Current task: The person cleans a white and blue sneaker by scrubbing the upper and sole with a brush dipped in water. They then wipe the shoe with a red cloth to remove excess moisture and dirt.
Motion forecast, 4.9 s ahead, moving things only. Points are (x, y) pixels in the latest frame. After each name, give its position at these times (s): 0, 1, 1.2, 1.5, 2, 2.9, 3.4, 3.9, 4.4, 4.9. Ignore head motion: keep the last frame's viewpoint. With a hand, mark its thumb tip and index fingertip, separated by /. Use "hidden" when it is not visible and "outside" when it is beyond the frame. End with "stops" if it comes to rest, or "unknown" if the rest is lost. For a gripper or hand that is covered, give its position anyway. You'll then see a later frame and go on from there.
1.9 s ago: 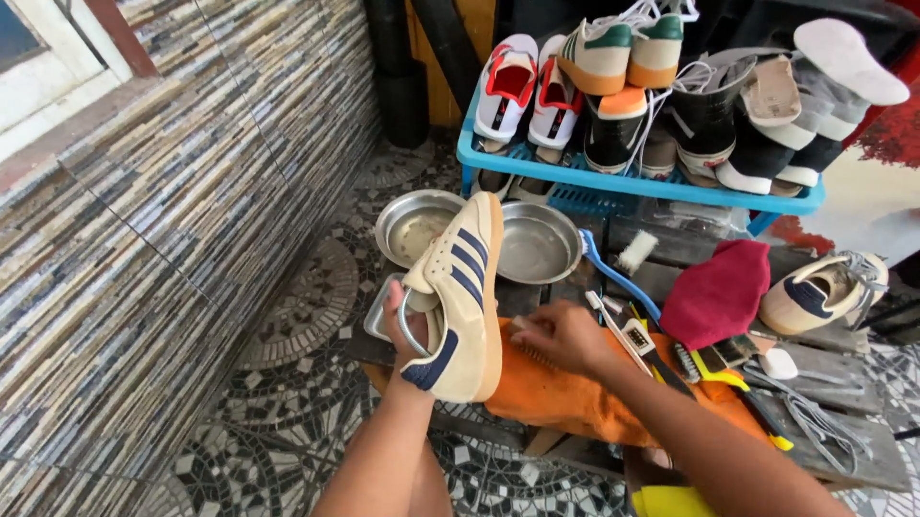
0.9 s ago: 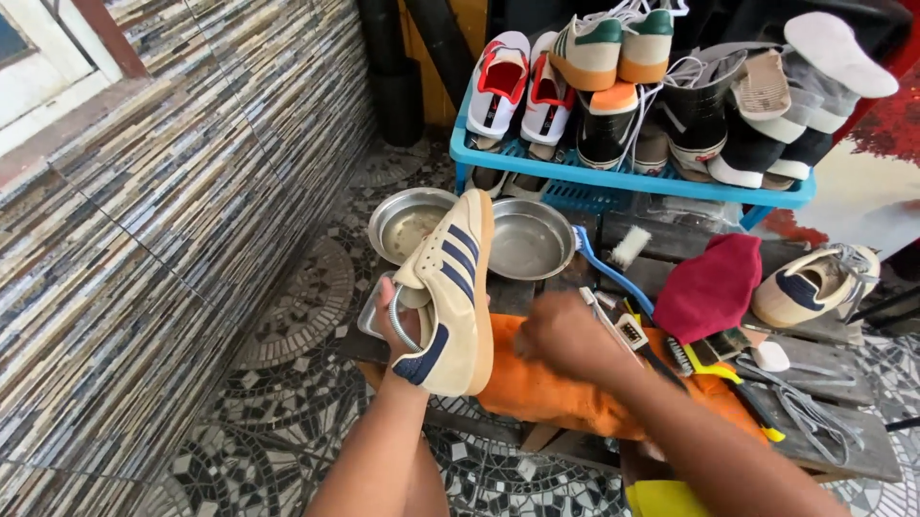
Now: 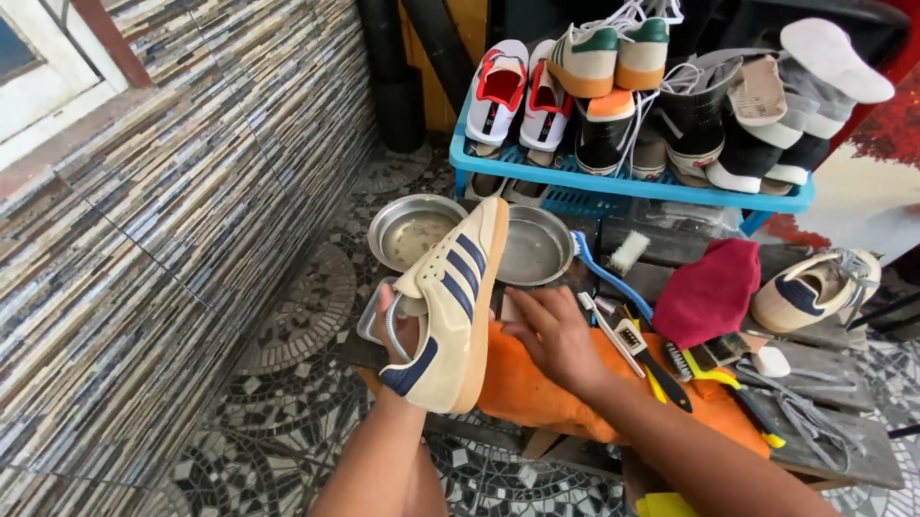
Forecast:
cream sneaker with navy stripes: (451, 306) (475, 326) (486, 343) (500, 353) (494, 357) (493, 359) (494, 360) (490, 352) (492, 360) (493, 367)
wooden scrub brush: (515, 309) (624, 221) (611, 284) (588, 307) (589, 302) (562, 327) (581, 313) (604, 293) (563, 318) (589, 292)
left hand: (383, 284)/(439, 258) (411, 292)/(462, 279) (428, 271)/(494, 257) (437, 282)/(514, 269) (438, 300)/(516, 291) (431, 296)/(510, 289) (429, 294)/(507, 288) (424, 293)/(501, 287) (429, 290)/(502, 283) (426, 309)/(484, 301)
right hand: (500, 340)/(501, 305) (651, 237)/(638, 183) (647, 298)/(620, 254) (568, 349)/(569, 308) (566, 335)/(575, 301) (550, 374)/(556, 331) (558, 358)/(560, 321) (587, 329)/(600, 293) (553, 354)/(557, 324) (570, 316)/(579, 296)

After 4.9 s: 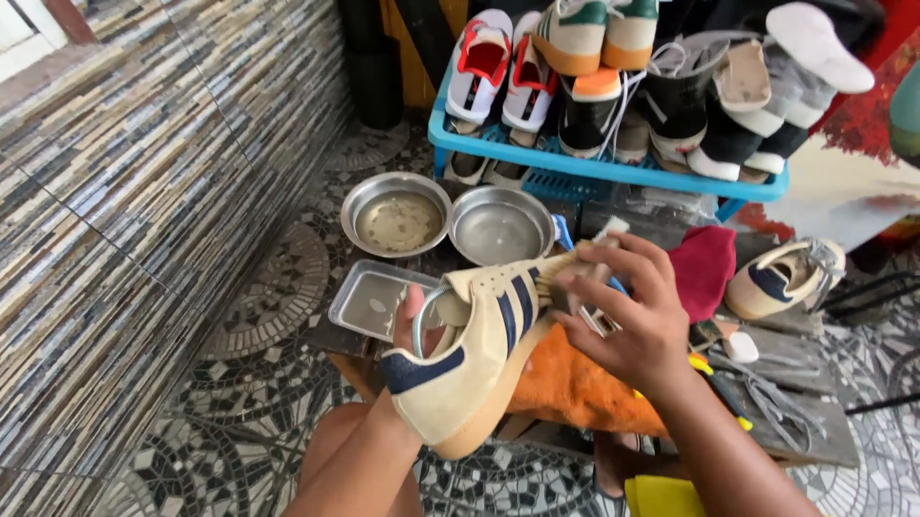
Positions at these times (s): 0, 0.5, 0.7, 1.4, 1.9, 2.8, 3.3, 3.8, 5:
cream sneaker with navy stripes: (471, 352) (478, 347) (477, 350) (479, 354) (483, 355) (491, 358) (491, 363) (495, 365) (501, 368)
wooden scrub brush: (575, 279) (538, 332) (559, 290) (552, 306) (539, 322) (531, 351) (569, 281) (543, 320) (570, 279)
left hand: (403, 292)/(464, 284) (423, 292)/(500, 275) (424, 294)/(501, 275) (426, 293)/(504, 275) (443, 302)/(505, 271) (453, 311)/(506, 268) (443, 321)/(508, 262) (467, 331)/(520, 269) (477, 342)/(521, 270)
right hand: (554, 303)/(565, 283) (529, 363)/(533, 332) (549, 321)/(554, 295) (546, 350)/(543, 313) (536, 347)/(530, 317) (531, 358)/(524, 336) (541, 319)/(548, 290) (539, 342)/(535, 309) (542, 310)/(546, 278)

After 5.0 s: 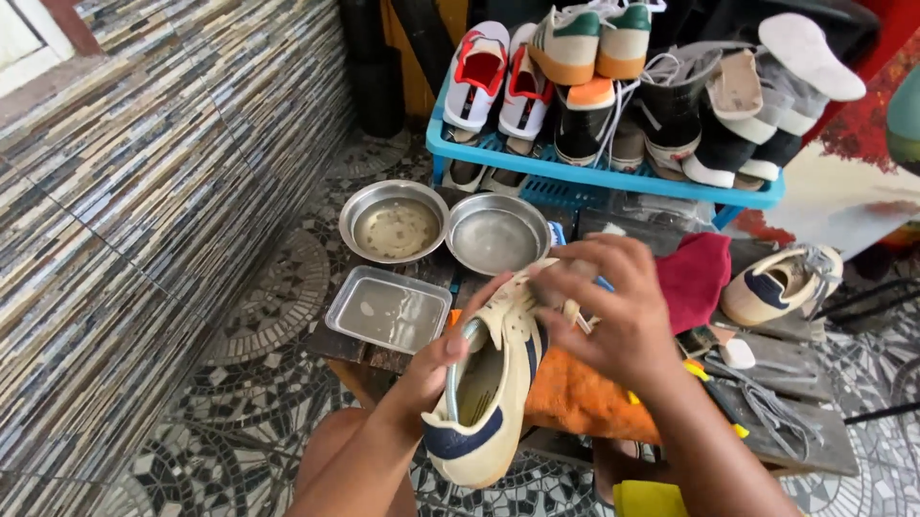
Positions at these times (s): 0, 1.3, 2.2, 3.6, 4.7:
wooden scrub brush: (561, 281) (584, 266) (570, 298) (566, 302) (558, 307)
left hand: (469, 342)/(514, 273) (475, 345)/(516, 275) (473, 345)/(515, 271) (469, 347)/(513, 271) (487, 359)/(521, 275)
right hand: (534, 312)/(537, 280) (559, 299)/(558, 267) (551, 333)/(555, 308) (557, 316)/(548, 301) (549, 331)/(540, 309)

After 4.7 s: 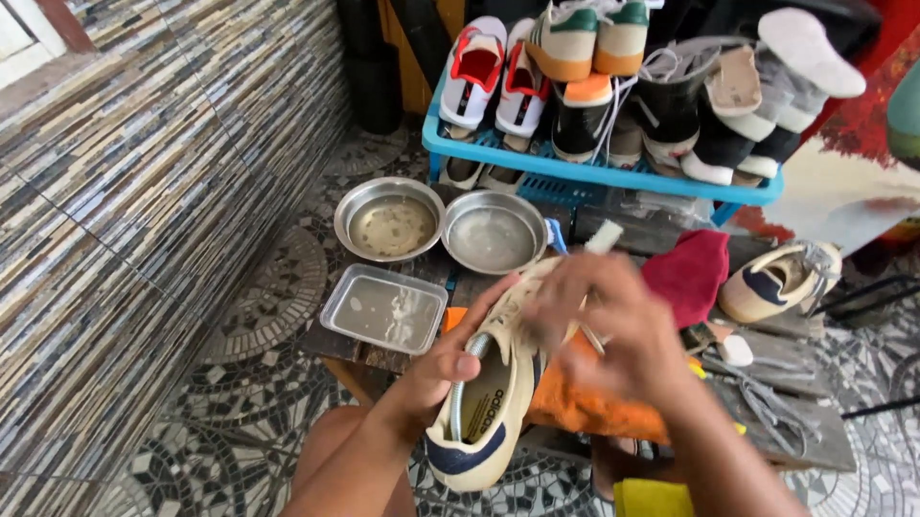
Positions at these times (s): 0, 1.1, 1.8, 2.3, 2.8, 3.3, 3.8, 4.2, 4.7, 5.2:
wooden scrub brush: (552, 309) (561, 308) (597, 283) (543, 343) (568, 301) (542, 336) (595, 296) (580, 299) (542, 344) (558, 329)
left hand: (479, 362)/(516, 276) (454, 343)/(516, 277) (442, 345)/(513, 278) (470, 348)/(523, 280) (470, 356)/(518, 280) (470, 352)/(518, 278) (461, 348)/(513, 276) (464, 347)/(514, 277) (467, 354)/(517, 279) (469, 353)/(521, 278)
right hand: (543, 333)/(534, 310) (557, 334)/(550, 319) (577, 310)/(586, 280) (541, 355)/(543, 355) (543, 327)/(548, 319) (534, 364)/(538, 353) (577, 320)/(584, 290) (553, 331)/(555, 310) (533, 377)/(532, 357) (552, 364)/(546, 331)

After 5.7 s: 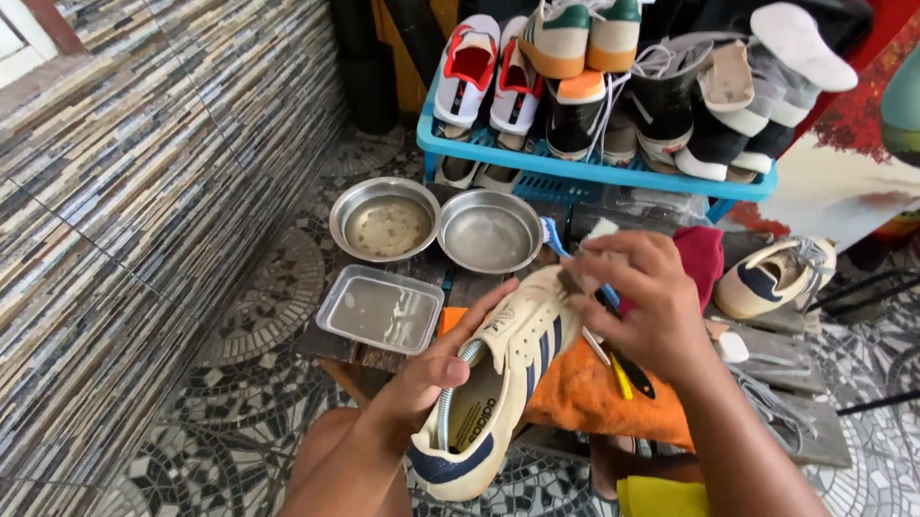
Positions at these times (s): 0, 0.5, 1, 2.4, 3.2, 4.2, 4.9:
cream sneaker with navy stripes: (496, 376) (490, 378) (497, 373) (474, 376) (470, 361) hidden hidden
wooden scrub brush: (584, 274) (532, 338) (594, 271) (545, 321) (570, 308) (547, 305) (524, 336)
left hand: (470, 365)/(516, 283) (475, 361)/(519, 285) (462, 354)/(517, 281) (439, 324)/(492, 313) (427, 297)/(508, 295) unknown
right hand: (569, 304)/(568, 288) (538, 357)/(527, 340) (579, 291)/(579, 263) (536, 366)/(536, 332) (554, 356)/(559, 316) (537, 329)/(532, 320) (530, 341)/(525, 341)

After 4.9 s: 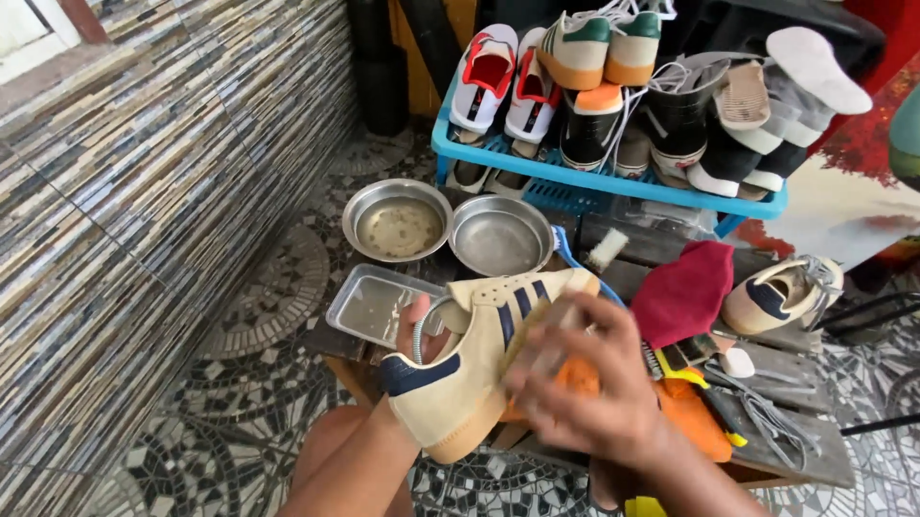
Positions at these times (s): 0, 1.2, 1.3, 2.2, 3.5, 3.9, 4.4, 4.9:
cream sneaker with navy stripes: hidden (465, 363) (470, 365) (470, 361) (467, 339) (462, 338) (473, 337) (482, 344)
wooden scrub brush: (540, 349) (570, 313) (596, 287) (544, 357) (625, 289) (533, 345) (557, 352) (557, 352)
red cloth: (686, 292) (686, 292) (686, 292) (686, 292) (686, 292) (686, 292) (702, 312) (714, 295)
right hand: (547, 354)/(541, 354) (545, 362)/(551, 340) (570, 345)/(572, 316) (525, 390)/(523, 377) (602, 298)/(623, 267) (516, 368)/(521, 331) (644, 305)/(683, 279) (709, 297)/(722, 287)

